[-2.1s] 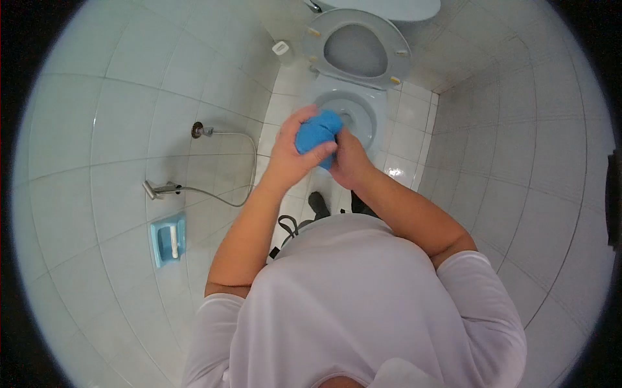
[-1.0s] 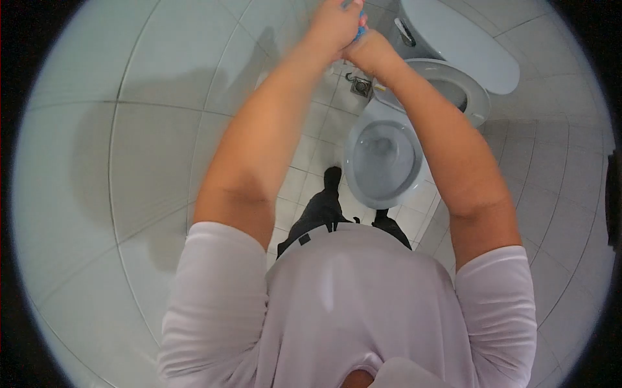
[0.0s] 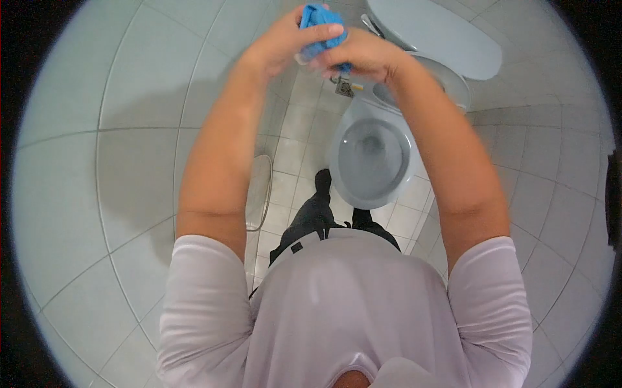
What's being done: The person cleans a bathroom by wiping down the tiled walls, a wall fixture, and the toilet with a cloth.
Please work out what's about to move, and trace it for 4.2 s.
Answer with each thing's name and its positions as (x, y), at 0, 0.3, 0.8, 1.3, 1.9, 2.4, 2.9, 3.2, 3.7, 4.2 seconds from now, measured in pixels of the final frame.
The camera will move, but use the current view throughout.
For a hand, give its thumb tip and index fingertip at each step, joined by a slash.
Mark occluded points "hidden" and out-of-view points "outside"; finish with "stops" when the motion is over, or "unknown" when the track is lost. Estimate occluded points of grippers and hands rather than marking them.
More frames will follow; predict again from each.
blue cleaning cloth: (322, 33) (361, 18) (335, 27) (352, 52) (364, 159) (276, 255) hidden hidden (43, 265) (248, 44)
left hand: (330, 19)/(334, 9) (394, 7)/outside outside (348, 36)/(340, 27) (358, 151)/(339, 115) (227, 213)/(205, 166) unknown
right hand: (311, 61)/(307, 47) (337, 50)/(337, 39) (338, 31)/(340, 20) (364, 71)/(360, 36) (391, 132)/(400, 73) (316, 161)/(295, 139) unknown

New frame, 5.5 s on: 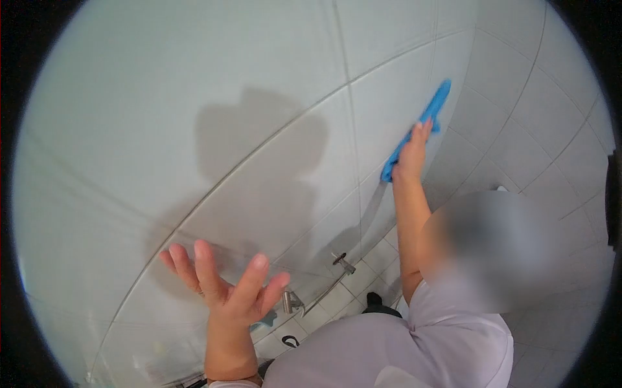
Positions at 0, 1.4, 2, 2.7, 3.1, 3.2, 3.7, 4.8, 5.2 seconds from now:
blue cleaning cloth: (418, 129) hidden (90, 316) (128, 367) (206, 343) (184, 350) (213, 325) (257, 324) (264, 329)
left hand: (286, 268)/(265, 245) (137, 371)/(116, 368) (178, 362)/(163, 364) (122, 352)/(112, 359) (197, 333)/(187, 342) (182, 331)/(166, 338) (228, 321)/(219, 318) (257, 332)/(253, 322) (258, 336)/(253, 335)

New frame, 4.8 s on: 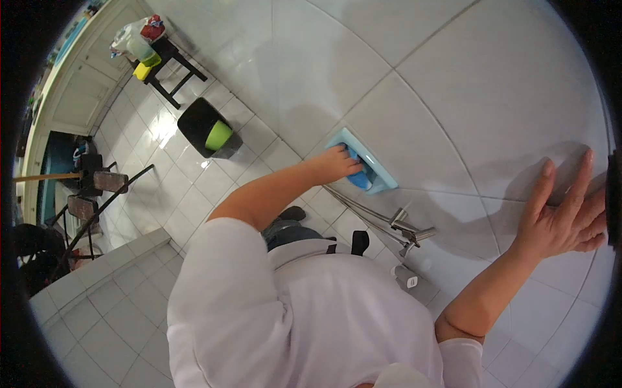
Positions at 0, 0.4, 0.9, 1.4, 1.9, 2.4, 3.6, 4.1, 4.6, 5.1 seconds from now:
blue cleaning cloth: (357, 172) (338, 171) (352, 162) (345, 193) (381, 174) outside (228, 35) hidden hidden (501, 83)
left hand: (343, 169)/(357, 165) (326, 162)/(322, 152) (361, 171)/(360, 162) (345, 195)/(348, 187) (377, 188)/(393, 184) (430, 47)/(442, 34) (225, 14)/(225, 21) unknown
right hand: (552, 167)/(592, 155) (551, 163)/(587, 148) (544, 163)/(582, 149) (538, 158)/(571, 143) (540, 158)/(572, 142) (546, 163)/(579, 151) (540, 168)/(574, 154) (550, 164)/(578, 148) (545, 159)/(575, 143) (527, 191)/(558, 180)

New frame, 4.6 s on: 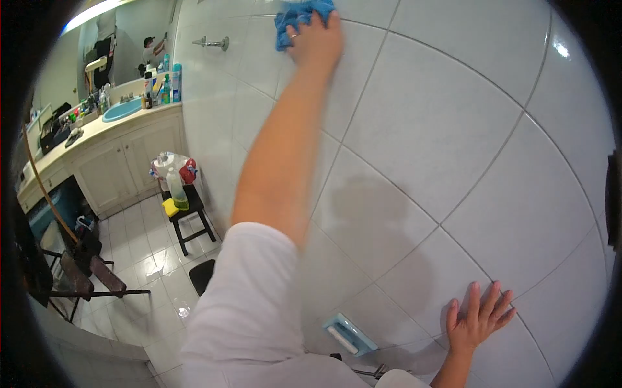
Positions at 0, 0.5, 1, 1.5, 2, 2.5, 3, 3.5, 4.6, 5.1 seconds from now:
blue cleaning cloth: (302, 19) (429, 273) (385, 5) (270, 64) (228, 31) (238, 14) (225, 82) (224, 158) (261, 196) (257, 205)
left hand: (355, 27)/(342, 17) (407, 277)/(425, 279) (387, 27)/(385, 4) (288, 74)/(287, 60) (249, 27)/(242, 24) (258, 12)/(252, 5) (240, 83)/(238, 79) (232, 152)/(231, 151) (261, 192)/(266, 184) (258, 202)/(258, 195)
right hand: (459, 299)/(476, 280) (459, 318)/(475, 302) (517, 247)/(547, 228) unknown

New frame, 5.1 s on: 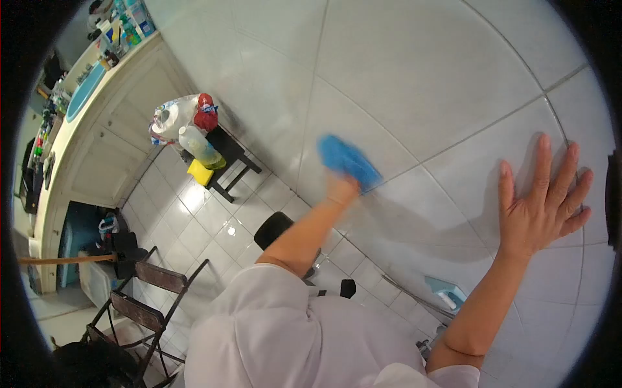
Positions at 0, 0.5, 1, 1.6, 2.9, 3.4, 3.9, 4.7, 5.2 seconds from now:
blue cleaning cloth: (348, 162) (299, 103) (307, 140) (355, 209) hidden hidden hidden (467, 160) hidden
left hand: (351, 159)/(345, 142) (310, 107)/(295, 97) (317, 136)/(310, 136) (340, 188)/(352, 188) unknown
right hand: (505, 159)/(539, 133) (505, 161)/(540, 134) (410, 161)/(417, 134) unknown

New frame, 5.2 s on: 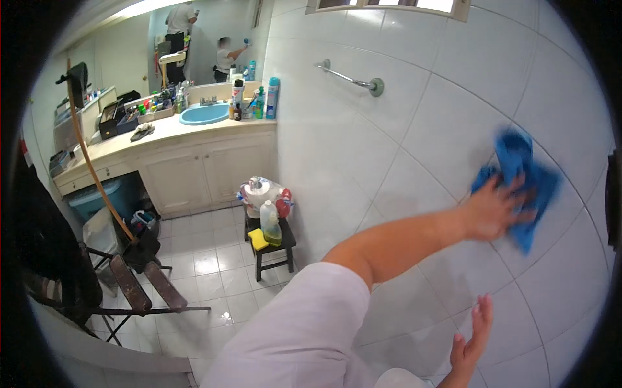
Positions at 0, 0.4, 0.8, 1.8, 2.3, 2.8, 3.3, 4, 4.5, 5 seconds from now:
blue cleaning cloth: (518, 188) (443, 227) (484, 202) (425, 156) (460, 157) (471, 83) hidden outside outside outside
left hand: (507, 221)/(525, 208) (440, 240)/(442, 234) (395, 153)/(402, 141) (398, 152)/(402, 131) (465, 130)/(475, 122) (450, 159)/(454, 143) (467, 186)/(479, 169) (507, 295)/(525, 283) (471, 306)/(487, 300) (458, 308)/(473, 293)
right hand: (462, 331)/(475, 302) (426, 245)/(430, 221) (512, 199)/(505, 177) (444, 148)/(438, 140) (440, 186)/(457, 143) (473, 118)/(481, 103) unknown

